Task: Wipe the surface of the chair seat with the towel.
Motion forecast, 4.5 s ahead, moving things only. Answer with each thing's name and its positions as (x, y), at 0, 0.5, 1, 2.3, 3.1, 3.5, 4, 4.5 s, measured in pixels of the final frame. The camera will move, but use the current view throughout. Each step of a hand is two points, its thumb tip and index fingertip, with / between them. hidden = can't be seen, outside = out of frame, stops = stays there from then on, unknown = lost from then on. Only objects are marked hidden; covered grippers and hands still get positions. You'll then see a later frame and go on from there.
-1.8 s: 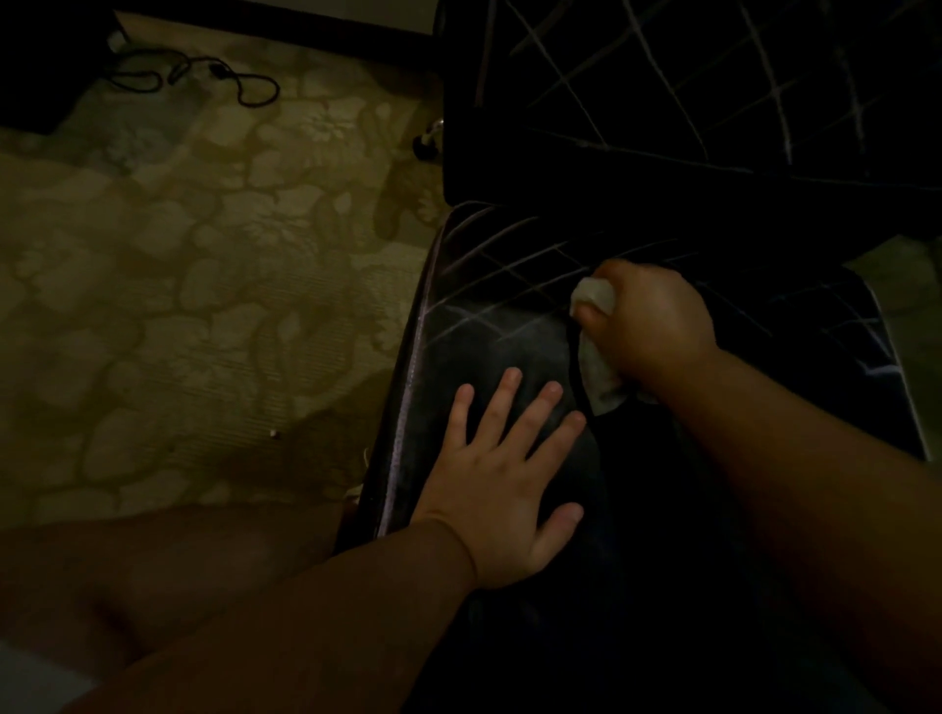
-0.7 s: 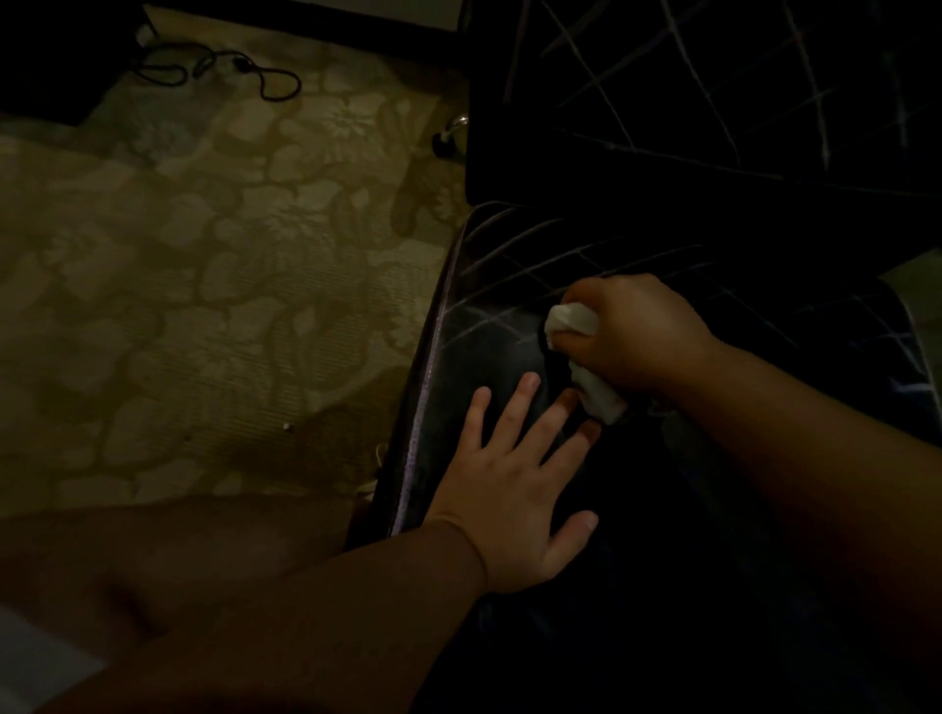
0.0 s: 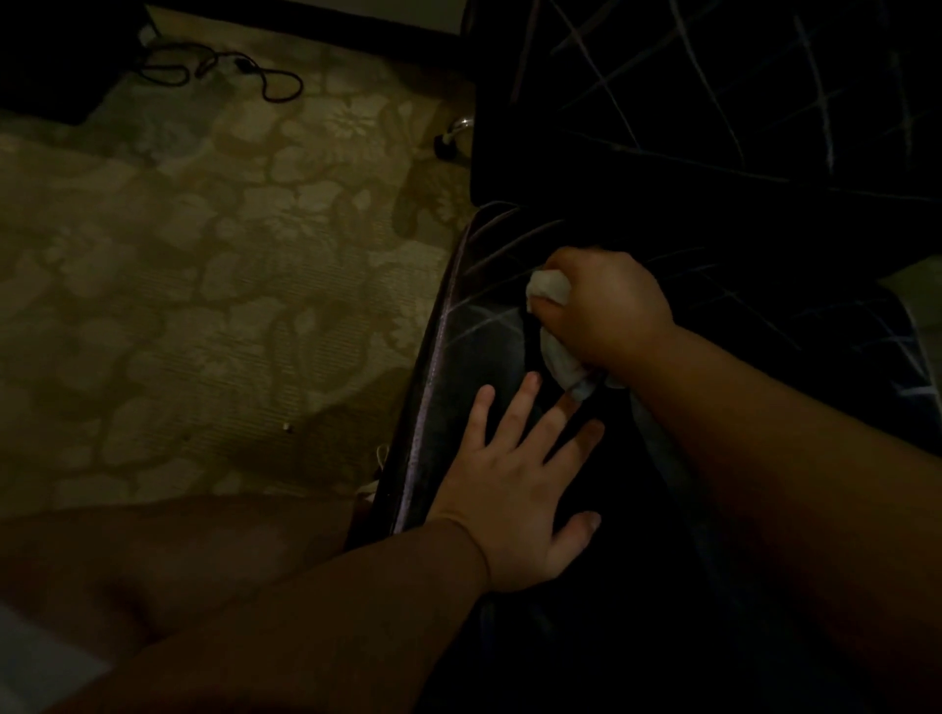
small white towel with pink pattern: (558, 333) (548, 348) (526, 354) (740, 448) outside outside (926, 434) outside
left hand: (592, 508)/(585, 416) (590, 510)/(587, 416) (591, 506)/(587, 412) (593, 503)/(594, 409) (845, 497)/(881, 426) (849, 493)/(874, 429) stops
right hand: (530, 293)/(542, 274) (514, 321)/(520, 295) (490, 330)/(492, 306) (733, 399)/(749, 374) outside outside outside outside

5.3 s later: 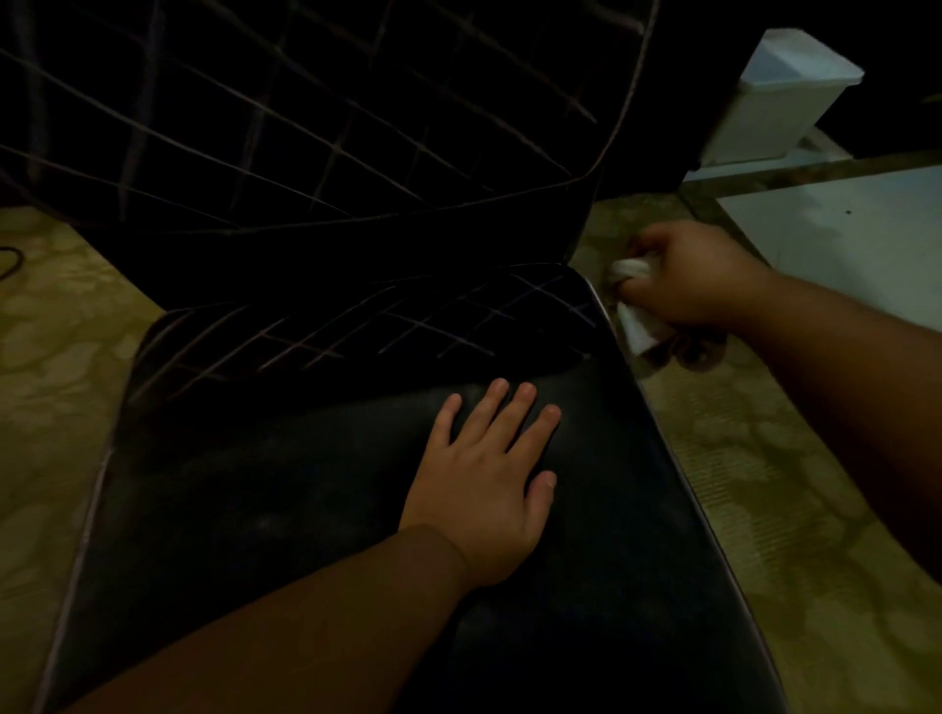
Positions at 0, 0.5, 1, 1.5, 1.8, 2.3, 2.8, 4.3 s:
small white towel with pink pattern: (640, 317) (599, 351) (591, 356) (575, 359) (578, 384) (576, 384) (564, 399) (494, 352)
left hand: (550, 468)/(550, 399) (549, 468)/(546, 405) (547, 471)/(546, 408) (549, 470)/(552, 403) (549, 469)/(552, 402) (552, 470)/(552, 402) (452, 479)/(433, 391) (398, 500)/(388, 419)
right hand: (615, 282)/(620, 255) (580, 310)/(594, 292) (582, 306)/(591, 296) (565, 303)/(579, 291) (544, 335)/(556, 308) (548, 340)/(557, 313) (531, 361)/(537, 338) (463, 302)/(481, 285)

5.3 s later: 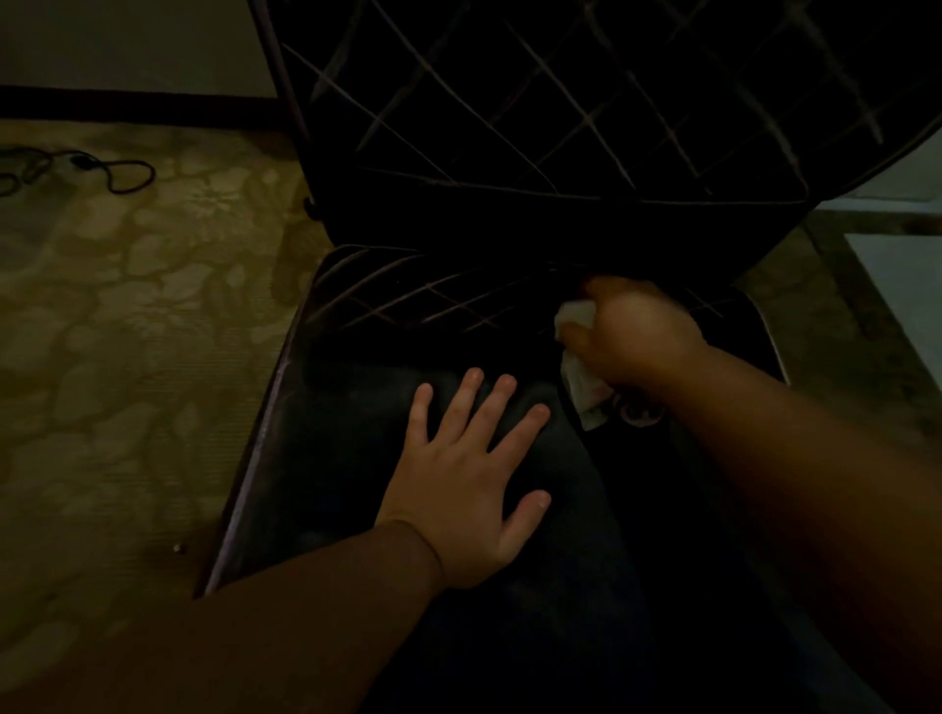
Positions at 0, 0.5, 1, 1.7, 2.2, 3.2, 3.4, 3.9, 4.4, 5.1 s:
small white towel with pink pattern: (586, 369) (567, 376) (529, 362) (486, 334) (464, 331) (434, 320) (419, 351) (397, 335) (372, 316) (349, 347)
left hand: (543, 487)/(535, 404) (545, 483)/(535, 403) (547, 482)/(534, 403) (546, 481)/(538, 395) (428, 465)/(399, 375) (428, 464)/(398, 379) (427, 469)/(399, 390) (428, 463)/(402, 383) stops
right hand: (563, 318)/(582, 302) (537, 326)/(554, 315) (499, 319)/(511, 307) (459, 288)/(472, 287) (441, 279)/(459, 279) (405, 276)/(425, 266) (379, 305)/(400, 289) (360, 295)/(381, 281) (334, 274)/(355, 260) (301, 320)/(314, 298)

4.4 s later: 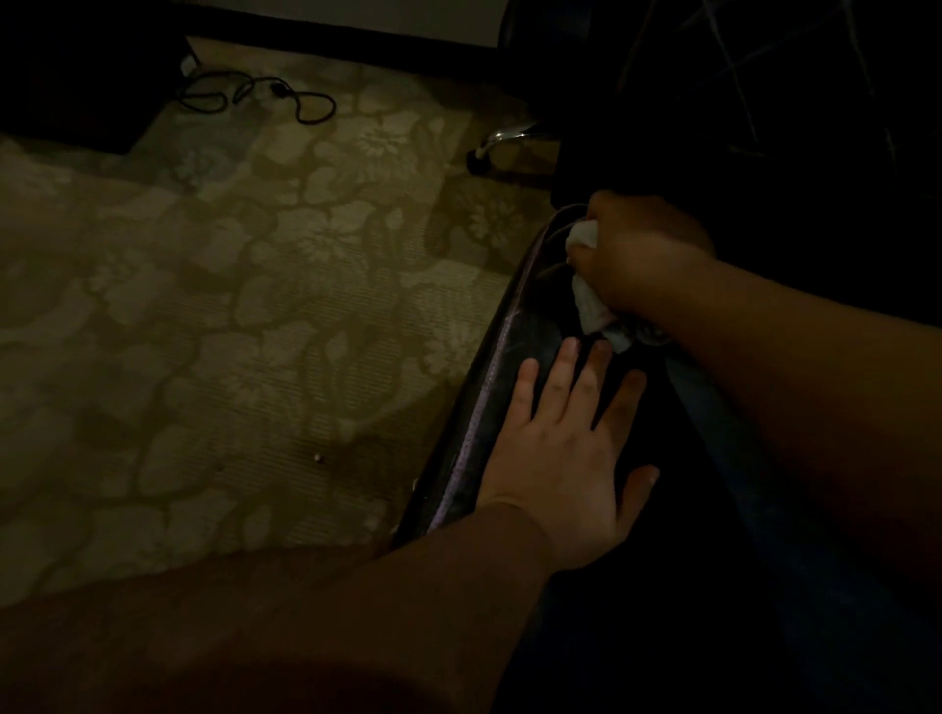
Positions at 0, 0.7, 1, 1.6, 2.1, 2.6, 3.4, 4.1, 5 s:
small white towel with pink pattern: (592, 291) (570, 320) (696, 449) outside outside outside outside outside outside
black swivel chair with diamond stitching: (765, 464) (765, 464) (765, 464) (765, 464) (765, 464) (750, 476) (742, 453) (737, 459) (753, 471)
left hand: (652, 458)/(630, 361) (647, 462)/(627, 368) (646, 453)/(642, 360) outside/(870, 698) outside/(824, 633) outside outside outside outside
right hand: (569, 241)/(587, 229) (533, 283)/(543, 262) (666, 399)/(685, 371) outside outside outside outside outside outside

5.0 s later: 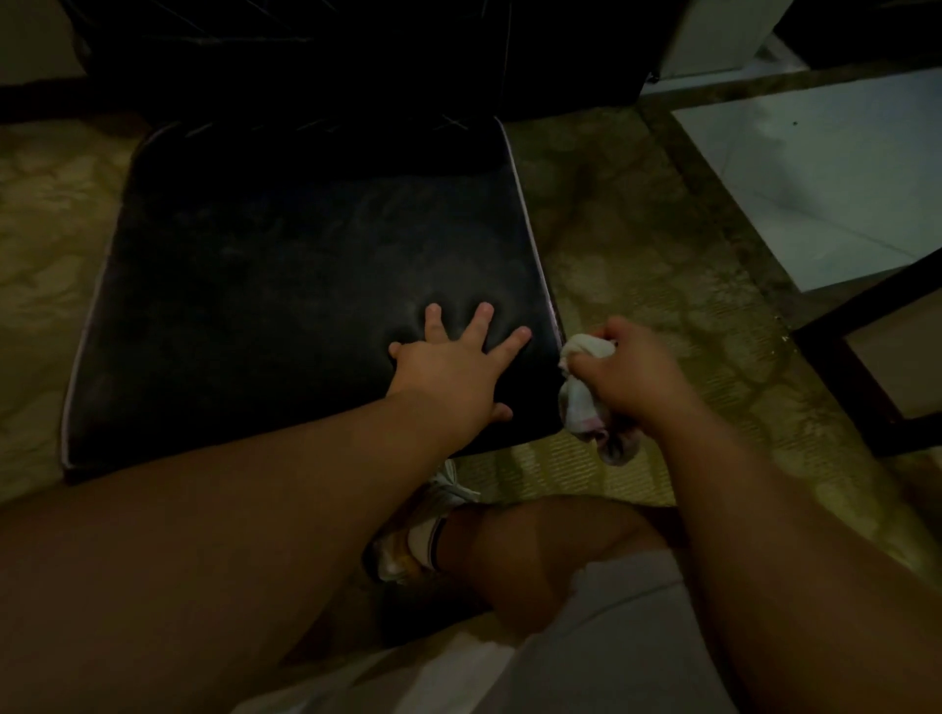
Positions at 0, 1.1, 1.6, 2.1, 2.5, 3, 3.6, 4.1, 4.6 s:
small white towel with pink pattern: (589, 397) (575, 392) (572, 386) (574, 400) (572, 398) (548, 382) (474, 442) (429, 448) (386, 450)
black swivel chair with diamond stitching: (321, 280) (329, 281) (329, 278) (327, 280) (329, 280) (322, 279) (294, 293) (278, 298) (269, 287)
left hand: (513, 407)/(525, 323) (487, 433)/(501, 310) (489, 430)/(502, 308) (487, 431)/(501, 309) (477, 439)/(496, 318) (429, 466)/(471, 343) (440, 451)/(420, 347) (354, 480)/(364, 374) (281, 483)/(320, 383)
right hand: (567, 355)/(584, 350) (542, 354)/(555, 342) (538, 347)/(553, 335) (530, 366)/(537, 352) (527, 376)/(528, 355) (511, 358)/(523, 334) (451, 432)/(454, 395) (412, 438)/(422, 410) (364, 421)/(387, 409)

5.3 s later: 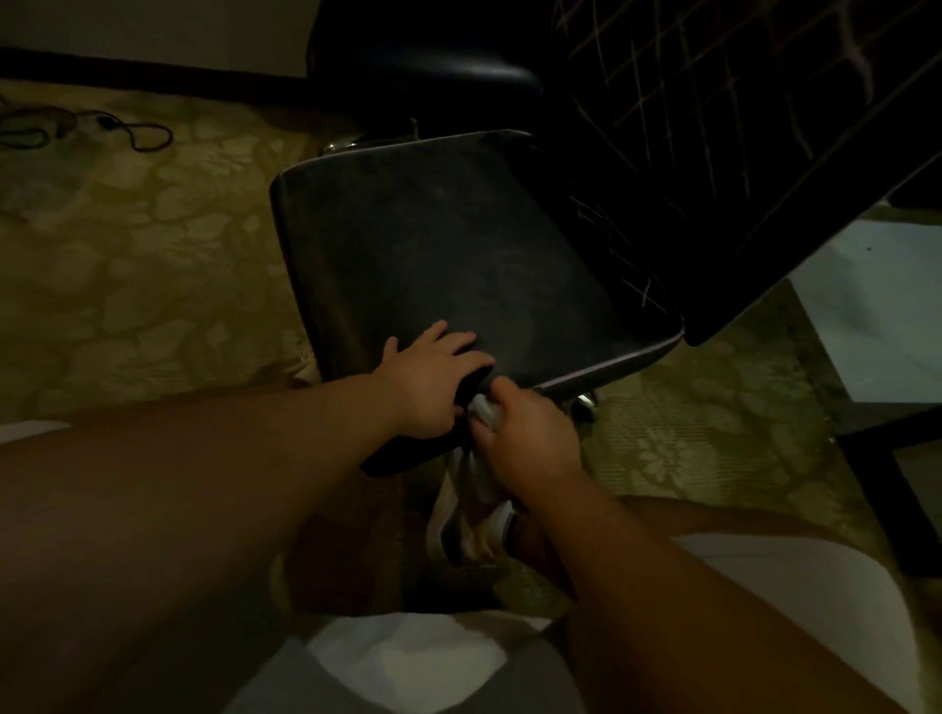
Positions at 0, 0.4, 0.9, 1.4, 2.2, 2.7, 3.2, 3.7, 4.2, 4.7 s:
small white towel with pink pattern: (478, 437) (501, 421) (534, 409) (564, 409) (569, 414) (578, 416) (666, 438) (716, 444) (676, 433) (661, 408)
black swivel chair with diamond stitching: (459, 277) (464, 275) (466, 270) (465, 270) (467, 268) (466, 275) (434, 332) (442, 323) (444, 311) (440, 306)
left hand: (464, 411)/(491, 355) (456, 413)/(488, 359) (504, 410)/(518, 356) (483, 402)/(508, 362) (480, 407)/(505, 363) (491, 418)/(516, 369) (511, 485)/(529, 428) (561, 454)/(594, 397) (592, 422)/(615, 364) (614, 390)/(622, 354)
right hand: (470, 411)/(485, 399) (493, 399)/(511, 394) (528, 386)/(548, 387) (560, 374)/(578, 378) (571, 376)/(584, 384) (582, 375)/(586, 380) (658, 399)/(656, 406) (703, 409)/(681, 402) (662, 385)/(665, 385) (654, 361)/(660, 376)

